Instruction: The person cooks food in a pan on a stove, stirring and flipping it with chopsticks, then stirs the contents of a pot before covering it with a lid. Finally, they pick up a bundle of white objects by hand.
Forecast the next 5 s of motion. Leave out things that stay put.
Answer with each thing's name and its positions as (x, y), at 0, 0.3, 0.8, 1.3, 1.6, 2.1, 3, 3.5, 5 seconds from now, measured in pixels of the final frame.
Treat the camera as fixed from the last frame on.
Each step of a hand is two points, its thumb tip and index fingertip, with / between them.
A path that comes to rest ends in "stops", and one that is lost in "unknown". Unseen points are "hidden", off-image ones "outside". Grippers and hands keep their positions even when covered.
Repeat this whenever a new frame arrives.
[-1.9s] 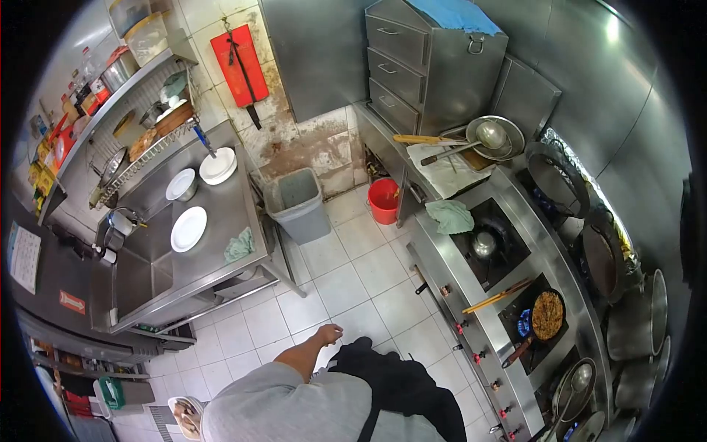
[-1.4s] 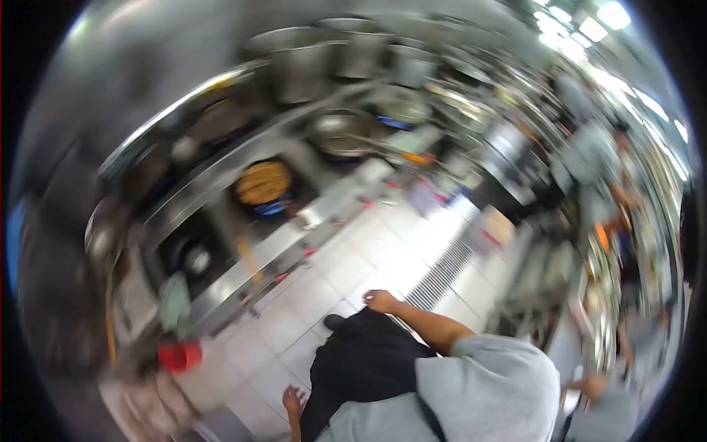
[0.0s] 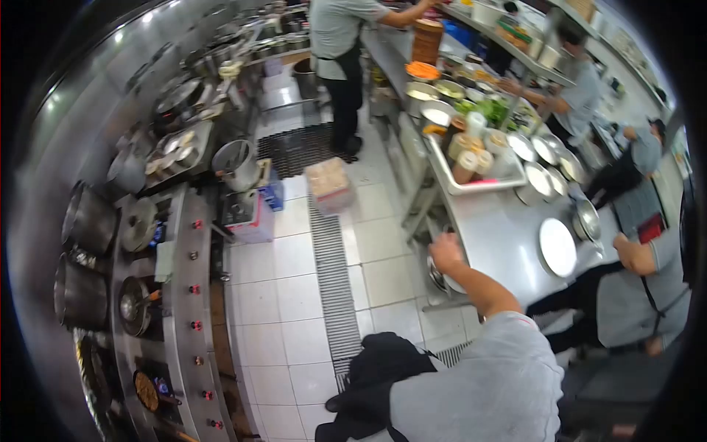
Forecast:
left hand: (330, 411)/(326, 408) (342, 413)/(336, 411) (407, 420)/(402, 421) (413, 424)/(408, 424) (421, 420)/(416, 419) (431, 421)/(426, 421) (427, 419)/(424, 419) (428, 412)/(423, 412) (425, 408)/(426, 403)
right hand: (438, 258)/(436, 250) (454, 251)/(451, 247) stops

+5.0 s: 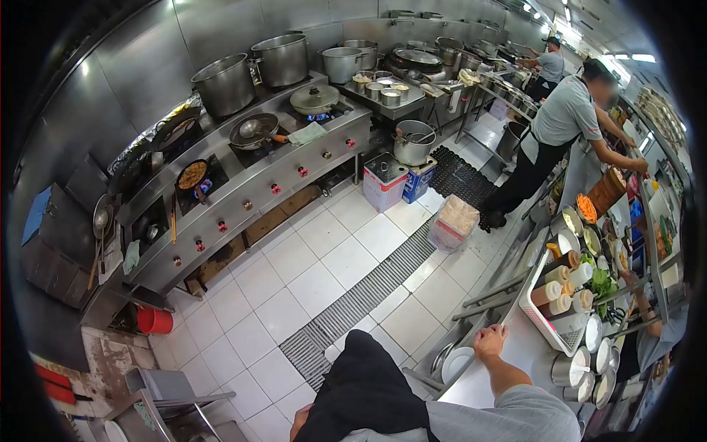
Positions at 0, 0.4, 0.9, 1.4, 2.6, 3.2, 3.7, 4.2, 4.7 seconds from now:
small black frying pan with wooden handle: (193, 176) (193, 176) (193, 176) (193, 176) (191, 185) (125, 336) hidden (96, 350) (145, 250)
round golden-brown omelette: (192, 175) (192, 175) (192, 175) (192, 175) (189, 185) (123, 337) hidden (96, 350) (145, 250)
left hand: (316, 409)/(321, 408) (312, 406)/(316, 405) (297, 413)/(299, 411) (280, 414)/(282, 414) (284, 375)/(284, 375) (220, 408)/(222, 410) (259, 367)/(260, 370) (230, 364)/(234, 367) (222, 381)/(224, 381)
right hand: (479, 335)/(479, 336) (479, 334)/(480, 335) (458, 340)/(463, 332) (269, 298)/(268, 298) (198, 202)/(202, 207) (140, 323)/(146, 324) (53, 348)/(57, 349) (107, 328)/(113, 328) (161, 252)/(168, 257)

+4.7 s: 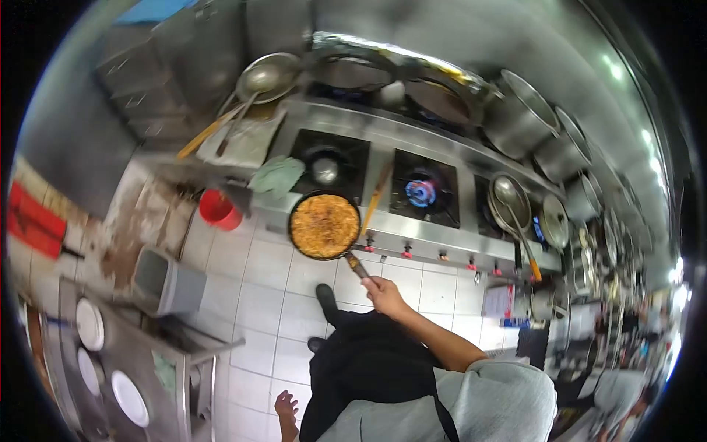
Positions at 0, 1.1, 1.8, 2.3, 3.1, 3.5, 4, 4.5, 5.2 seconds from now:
small black frying pan with wooden handle: (325, 227) (431, 179) stops
round golden-brown omelette: (325, 225) (434, 176) (434, 176) (434, 176) (438, 175) (438, 175) (435, 176) (443, 174) (441, 175)
long wooden chopstick: (374, 200) (378, 192) (426, 199) (427, 181) (422, 176) (418, 177) (406, 180) (416, 184) (416, 170)
long wooden chopstick: (377, 200) (380, 193) (432, 211) (460, 187) (461, 191) (465, 193) (466, 201) (464, 207) (477, 201)
left hand: (288, 394)/(285, 389) (376, 227)/(368, 216) (427, 236)/(426, 231) (412, 204)/(414, 192) (411, 192)/(413, 183) (404, 193)/(409, 183) (387, 191)/(390, 186) (394, 196)/(400, 189) (396, 183)/(400, 178)
right hand: (365, 280)/(364, 288) (449, 272)/(444, 274) (429, 231)/(420, 231) (469, 216)/(467, 216) (468, 217)/(466, 216) (470, 215)/(469, 215) (476, 226)/(474, 227) (480, 233)/(476, 234) (489, 231)/(487, 230)

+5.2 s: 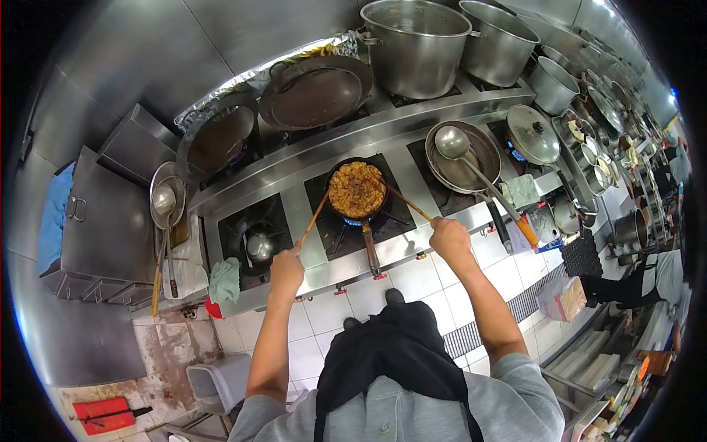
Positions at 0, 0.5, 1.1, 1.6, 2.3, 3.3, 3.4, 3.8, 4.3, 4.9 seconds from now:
long wooden chopstick: (313, 221) (318, 213) (315, 246) (346, 271) (522, 259) (607, 222) (603, 202) (575, 193) (544, 289) (332, 261)
long wooden chopstick: (408, 202) (387, 189) (396, 222) (385, 262) (529, 261) (608, 222) (605, 203) (575, 193) (542, 278) (333, 259)
left hand: (296, 258)/(301, 244) (306, 245)/(308, 228) (297, 275)/(303, 256) (348, 302)/(347, 285) (481, 327)/(486, 308) (502, 268)/(497, 265) (531, 258)/(526, 253) (581, 199)/(579, 198) (562, 282)/(563, 284) (373, 264)/(370, 275)
right hand: (438, 233)/(438, 230) (416, 215)/(417, 212) (425, 243)/(425, 238) (396, 306)/(390, 291) (510, 313)/(511, 301) (605, 251)/(605, 245) (605, 234)/(604, 226) (592, 208)/(587, 203) (536, 133)/(530, 124) (593, 168)/(591, 162)

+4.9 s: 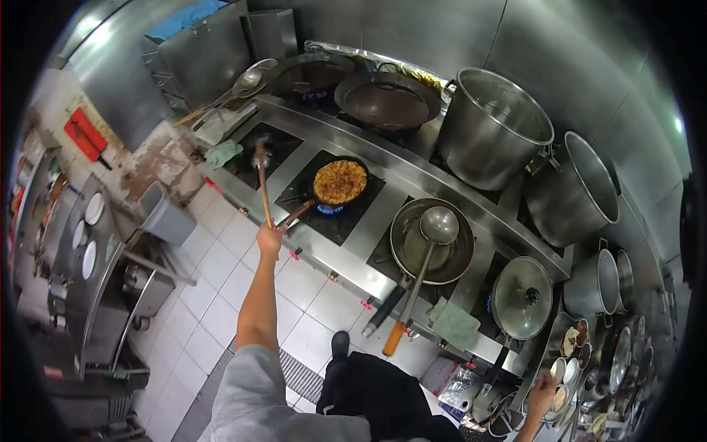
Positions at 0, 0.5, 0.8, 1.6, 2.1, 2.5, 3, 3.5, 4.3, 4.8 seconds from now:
long wooden chopstick: (264, 193) (282, 204) (275, 203) (331, 324) (445, 342) (503, 338) (517, 324) (485, 323) (495, 328) (506, 329)
long wooden chopstick: (266, 193) (285, 205) (278, 203) (334, 324) (454, 335) (508, 322) (522, 327) (532, 351) (540, 342) (546, 336)
glass lid with black knob: (523, 297) (523, 297) (523, 297) (523, 298) (603, 281) (611, 282) stops
left hand: (284, 226)/(275, 230) (292, 230)/(286, 234) (292, 234)/(285, 232) (359, 341)/(351, 349) (451, 378)/(451, 378) (507, 358)/(504, 358) (520, 349)/(520, 347) (465, 358)/(467, 342) (477, 353)/(478, 337) (497, 346)/(495, 333)
right hand: (539, 380)/(544, 374) (495, 381)/(500, 374) (497, 381)/(503, 375) (531, 303)/(534, 290) (616, 280)/(618, 272) (622, 279)/(626, 274) (514, 374)/(518, 360) (540, 377)/(538, 375) (542, 368)/(540, 364) (543, 363)/(541, 364)

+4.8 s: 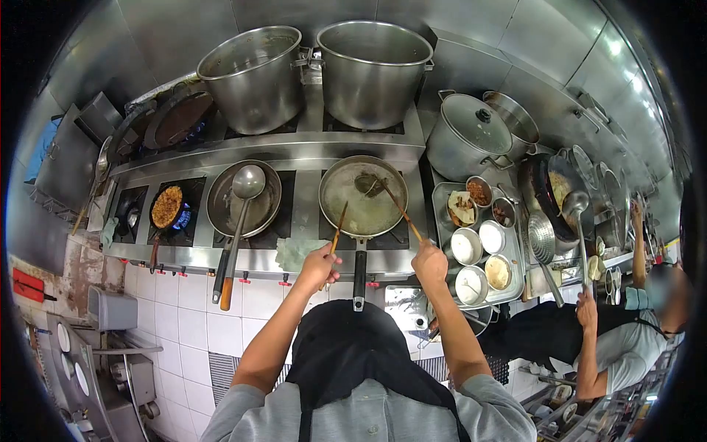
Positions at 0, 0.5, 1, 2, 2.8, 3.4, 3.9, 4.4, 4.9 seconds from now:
long wooden chopstick: (337, 234) (353, 218) (354, 230) (211, 385) (203, 384) (189, 322) (539, 298) hidden hidden
long wooden chopstick: (405, 217) (393, 232) (422, 242) (212, 371) (199, 367) (191, 322) (540, 299) hidden hidden
glass lid with black knob: (476, 124) (476, 124) (476, 124) (476, 125) (361, 195) stops
dark piece of fish: (370, 185) (362, 191) (357, 204) (360, 209) hidden hidden hidden hidden hidden
left hand: (333, 256)/(331, 244) (348, 247)/(349, 231) (348, 272)/(346, 254) (250, 392)/(249, 388) (239, 388)/(236, 383) (214, 345)/(221, 345) (233, 362)/(230, 353) (248, 398)/(246, 394) (232, 391)/(233, 387)
right hand: (423, 247)/(424, 249) (416, 261)/(411, 259) (457, 272)/(451, 272) (479, 114)/(480, 110) (358, 192)/(355, 183) (231, 372)/(233, 372) (511, 330)/(510, 329) (517, 297)/(519, 294) (200, 333)/(190, 325)

